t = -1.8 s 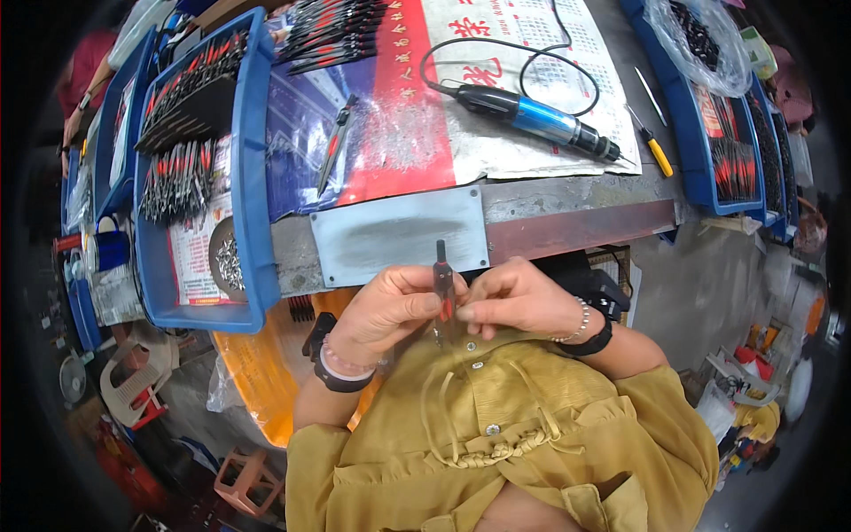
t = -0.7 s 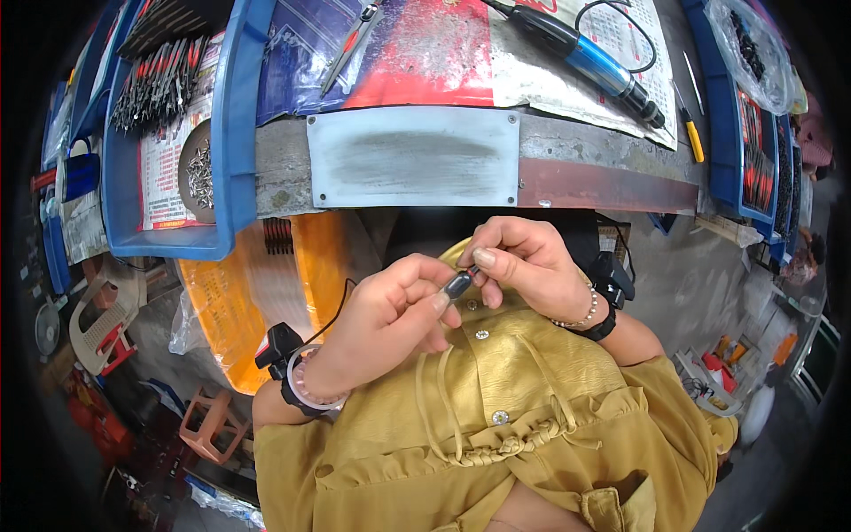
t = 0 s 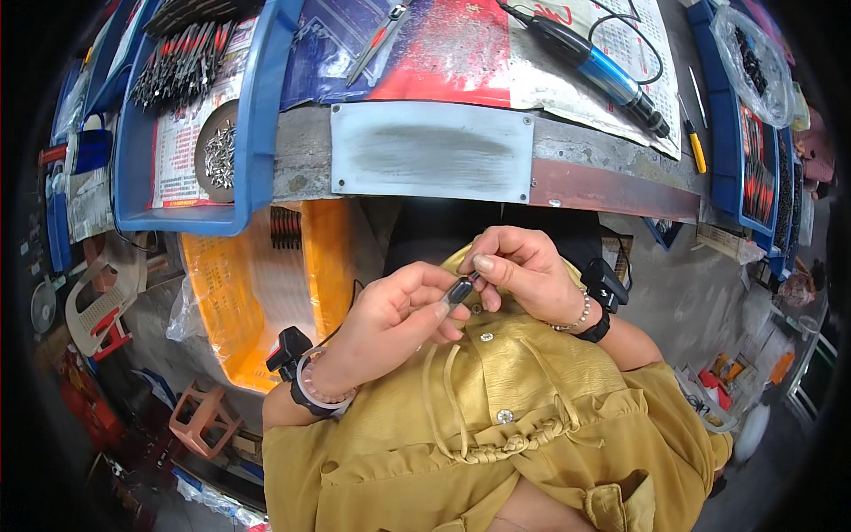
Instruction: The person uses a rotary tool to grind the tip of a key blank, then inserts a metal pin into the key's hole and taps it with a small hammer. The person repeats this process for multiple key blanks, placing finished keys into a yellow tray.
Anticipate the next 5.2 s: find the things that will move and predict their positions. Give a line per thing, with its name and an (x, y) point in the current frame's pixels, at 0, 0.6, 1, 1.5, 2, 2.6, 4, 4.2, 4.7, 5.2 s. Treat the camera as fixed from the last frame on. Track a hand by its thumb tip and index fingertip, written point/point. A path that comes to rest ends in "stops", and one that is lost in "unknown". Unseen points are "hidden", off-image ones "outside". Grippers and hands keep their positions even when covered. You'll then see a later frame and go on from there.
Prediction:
black and red drawing compass: (457, 293) (347, 306) (263, 252) hidden hidden hidden hidden hidden hidden hidden
left hand: (444, 302)/(457, 287) (350, 328)/(360, 297) (267, 256)/(265, 246) (272, 222)/(268, 219) (270, 223)/(267, 221) (302, 329)/(312, 317) outside/(610, 521) outside/(570, 513) (530, 492)/(522, 490) (461, 498)/(535, 451)
right hand: (480, 260)/(468, 269) (407, 245)/(395, 257) (446, 187)/(432, 170) (470, 192)/(460, 182) (472, 191)/(462, 181) (564, 507)/(529, 514) (683, 444)/(688, 407) (678, 447)/(681, 412) (674, 444)/(655, 426) (668, 434)/(645, 439)

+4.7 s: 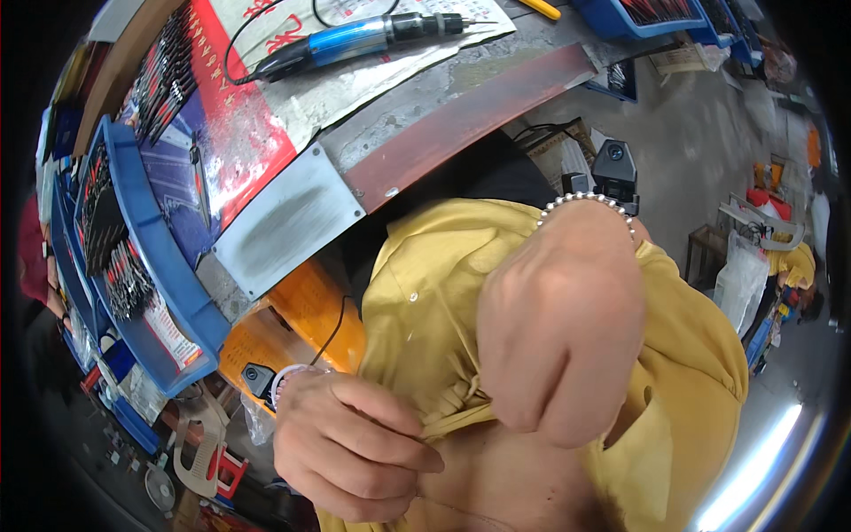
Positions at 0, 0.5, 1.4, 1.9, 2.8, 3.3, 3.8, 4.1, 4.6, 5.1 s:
black and red drawing compass: (201, 181) (201, 181) (190, 188) (277, 252) (297, 261) (308, 253) (314, 247) (304, 247) (296, 251) (304, 250)
yellow-handled screwdriver: (535, 4) (535, 4) outside (376, 174) (329, 246) (343, 241) (358, 241) (350, 242) (334, 242) (351, 230)
left hand: (390, 497)/(402, 493) (364, 499)/(425, 454) (202, 196)/(200, 196) (278, 255)/(294, 232) (303, 261)/(317, 241) (315, 252)/(306, 244) (318, 247)/(315, 241) (315, 242)/(325, 239) (305, 247)/(322, 243) (311, 243)/(317, 245)
right hand: (585, 436)/(561, 407) (582, 418)/(531, 436) (535, 1)/outside (385, 186)/(349, 156) (381, 255)/(326, 237) (353, 240)/(341, 235) (359, 255)/(339, 237) (367, 259)/(332, 233) (375, 248)/(332, 234) (367, 249)/(330, 222)

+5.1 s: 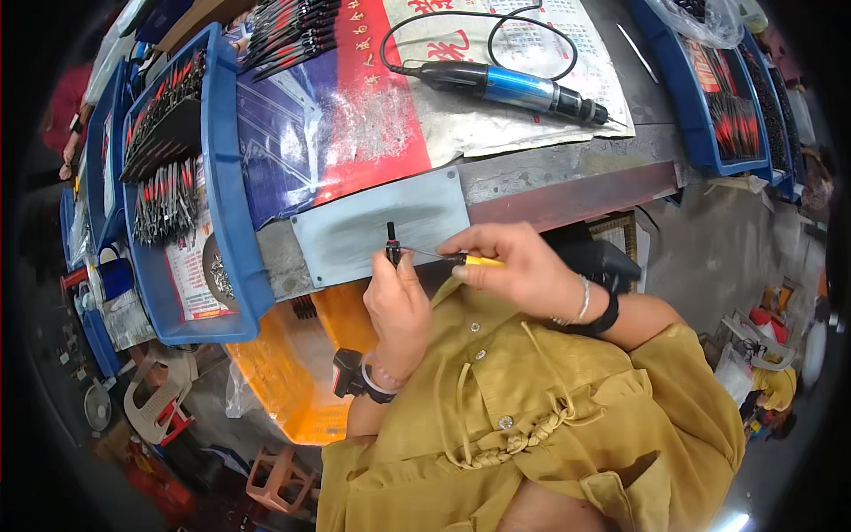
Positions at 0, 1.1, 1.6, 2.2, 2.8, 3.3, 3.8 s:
black and red drawing compass: (394, 257) (422, 269) (456, 257) (458, 272) (453, 275) (453, 278) (445, 286)
yellow-handled screwdriver: (465, 259) (624, 136) (662, 94) stops
left hand: (405, 253)/(406, 256) (424, 265)/(442, 252) (451, 260)/(457, 248) (452, 290)/(457, 273) (451, 296)/(453, 285) (447, 299)/(451, 288) (442, 288)/(461, 284)
right hand: (467, 281)/(441, 243) (620, 137)/(623, 99) (464, 297)/(476, 299) (449, 321)/(478, 328) (446, 323)/(474, 331) (448, 325)/(472, 334) (445, 324)/(466, 333)

